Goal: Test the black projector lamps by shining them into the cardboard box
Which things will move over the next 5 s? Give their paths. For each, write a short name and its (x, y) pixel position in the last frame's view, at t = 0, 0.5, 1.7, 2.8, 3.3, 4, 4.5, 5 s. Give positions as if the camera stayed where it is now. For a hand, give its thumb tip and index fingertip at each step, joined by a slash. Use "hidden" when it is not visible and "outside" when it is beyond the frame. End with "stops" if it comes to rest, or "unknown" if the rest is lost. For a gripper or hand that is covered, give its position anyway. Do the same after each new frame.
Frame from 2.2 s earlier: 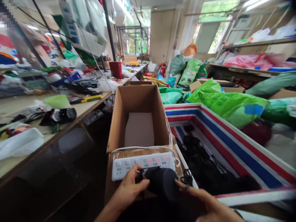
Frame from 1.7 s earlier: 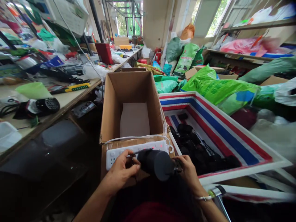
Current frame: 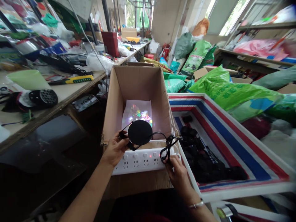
black projector lamp: (140, 133) (134, 133) (144, 137) (171, 166) (178, 178) (182, 180) (170, 180) (162, 182)
left hand: (131, 139)/(126, 133) (125, 134)/(122, 129) (131, 140)/(126, 134) (166, 197)/(178, 184) (156, 203)/(166, 165) (182, 203)/(167, 151) outside/(155, 152) (145, 216)/(145, 150)
right hand: (168, 162)/(164, 163) (167, 162)/(164, 161) (163, 161)/(163, 162) (181, 184)/(167, 166) (191, 203)/(174, 162) (195, 183)/(176, 195) (188, 194)/(175, 181) (167, 199)/(170, 168)

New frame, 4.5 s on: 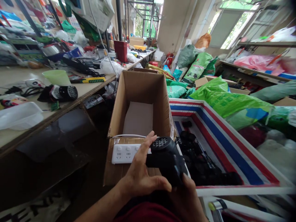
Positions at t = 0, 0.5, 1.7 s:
black projector lamp: (168, 160) (162, 163) outside
left hand: (172, 192)/(157, 139) (150, 176)/(150, 138) (158, 148)/(156, 136)
right hand: (182, 173)/(172, 165) (165, 178)/(168, 158) outside

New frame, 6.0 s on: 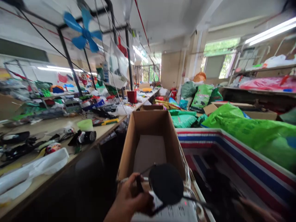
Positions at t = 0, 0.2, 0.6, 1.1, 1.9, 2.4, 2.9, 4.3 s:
black projector lamp: (166, 183) (164, 174) (154, 166) (151, 165) (149, 156) (142, 161) (141, 164) (140, 170)
left hand: (150, 189)/(144, 182) (154, 186)/(145, 178) (148, 183)/(143, 175) (145, 183)/(140, 176) (144, 169)/(138, 163) (141, 169)/(135, 161) (139, 170)/(133, 162) (136, 176)/(131, 167)

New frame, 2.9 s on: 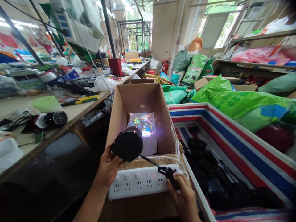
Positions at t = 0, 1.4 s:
black projector lamp: (128, 144) (127, 150)
left hand: (124, 154)/(118, 144) (122, 160)/(116, 150)

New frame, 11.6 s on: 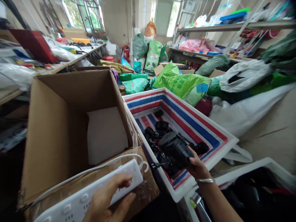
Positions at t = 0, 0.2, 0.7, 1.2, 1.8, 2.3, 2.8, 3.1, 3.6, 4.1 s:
black projector lamp: (177, 149) (167, 169) (155, 169) (153, 173) (158, 189) (139, 140) (156, 150) (125, 150) (69, 164) (70, 160)
right hand: (190, 155)/(179, 142) (187, 184)/(172, 149) (156, 182)/(167, 158) (175, 187)/(167, 170) (203, 151)/(204, 156) (187, 170)/(189, 170) (162, 178)/(161, 163) (156, 169)/(155, 167) (127, 186)/(130, 178) (122, 186)/(124, 186)

